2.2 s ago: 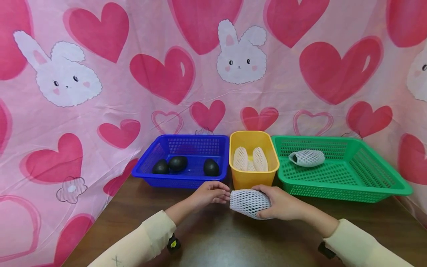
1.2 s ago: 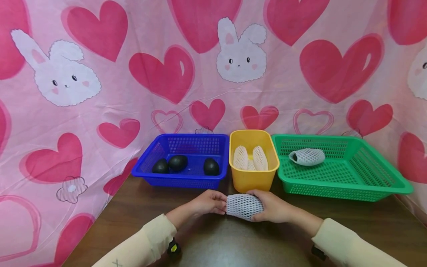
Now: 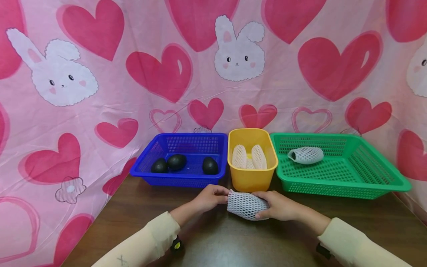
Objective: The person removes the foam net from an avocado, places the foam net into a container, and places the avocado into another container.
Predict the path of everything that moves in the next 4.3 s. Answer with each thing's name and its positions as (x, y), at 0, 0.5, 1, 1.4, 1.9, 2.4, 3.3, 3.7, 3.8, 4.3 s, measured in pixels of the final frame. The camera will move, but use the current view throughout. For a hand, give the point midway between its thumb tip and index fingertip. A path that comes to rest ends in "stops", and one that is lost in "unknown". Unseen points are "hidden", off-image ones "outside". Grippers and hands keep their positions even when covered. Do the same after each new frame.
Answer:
dark green avocado: (249, 205) (249, 206) (249, 206) (248, 205) (245, 205) (240, 203) (236, 203) (233, 203) (231, 203) (226, 200)
white foam net: (247, 205) (248, 206) (248, 206) (248, 205) (250, 205) (249, 205) (249, 206) (251, 206) (252, 205) (262, 198)
left hand: (231, 200) (234, 202) (237, 207) (239, 208) (239, 206) (235, 203) (234, 205) (233, 203) (233, 203) (229, 198)
right hand: (252, 208) (252, 208) (252, 209) (251, 209) (255, 210) (257, 208) (256, 211) (258, 211) (260, 209) (272, 201)

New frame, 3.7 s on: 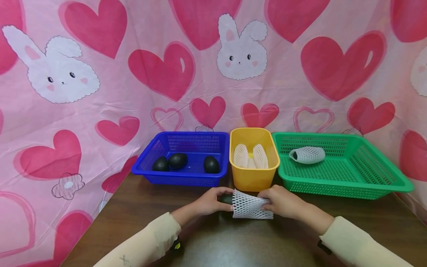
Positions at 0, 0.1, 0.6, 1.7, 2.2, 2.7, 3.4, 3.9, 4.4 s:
dark green avocado: (234, 202) (233, 202) (227, 199) (226, 197) stops
white foam net: (252, 205) (254, 205) (264, 197) (263, 145) (255, 153) (250, 160) (251, 165) stops
left hand: (235, 202) (234, 202) (230, 197) (226, 196) stops
right hand: (259, 210) (261, 208) (274, 200) (276, 153) (268, 155) (260, 162) (259, 168) stops

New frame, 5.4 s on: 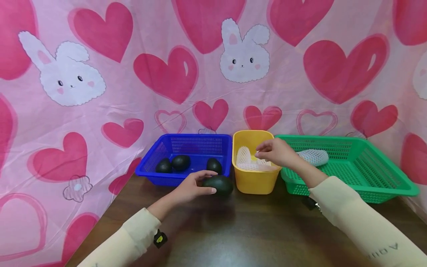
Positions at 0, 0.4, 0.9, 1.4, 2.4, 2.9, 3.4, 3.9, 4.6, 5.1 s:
dark green avocado: (218, 185) (210, 173) (199, 160) (192, 157) (183, 158) (185, 164) (184, 168) (182, 170) (180, 172) (178, 173)
left hand: (216, 183) (209, 172) (197, 159) (190, 155) (182, 156) (185, 162) (185, 169) (183, 170) (176, 170) (177, 171)
right hand: (256, 155) (248, 159) (235, 169) (224, 184) (222, 181) stops

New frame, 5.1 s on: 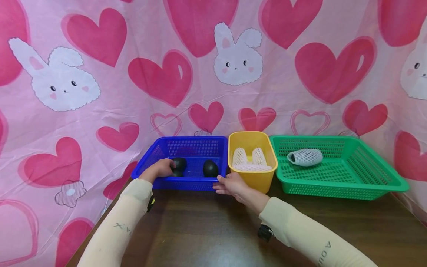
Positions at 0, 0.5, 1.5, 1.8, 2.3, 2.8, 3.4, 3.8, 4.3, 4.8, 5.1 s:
left hand: (173, 174) (173, 174) (175, 171) (177, 168) (183, 162) (195, 159) (220, 164) (237, 172) (259, 184) (274, 188) (282, 190)
right hand: (217, 181) (217, 181) (223, 182) (226, 181) (237, 166) (258, 155) (276, 148) (289, 144) (296, 145) (298, 149) (298, 152)

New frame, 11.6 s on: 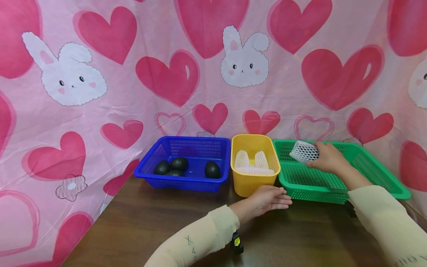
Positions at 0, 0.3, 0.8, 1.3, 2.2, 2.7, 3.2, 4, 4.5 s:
avocado in white foam net: (309, 154) (306, 152) (302, 152) (292, 161) (271, 186) (259, 200) (252, 205) stops
left hand: (288, 193) (283, 194) (265, 189) (249, 185) (236, 186) (233, 194) (231, 202) (232, 206) (235, 203)
right hand: (312, 156) (310, 154) (305, 154) (295, 164) (271, 189) (259, 203) (253, 208) (251, 208) (255, 208)

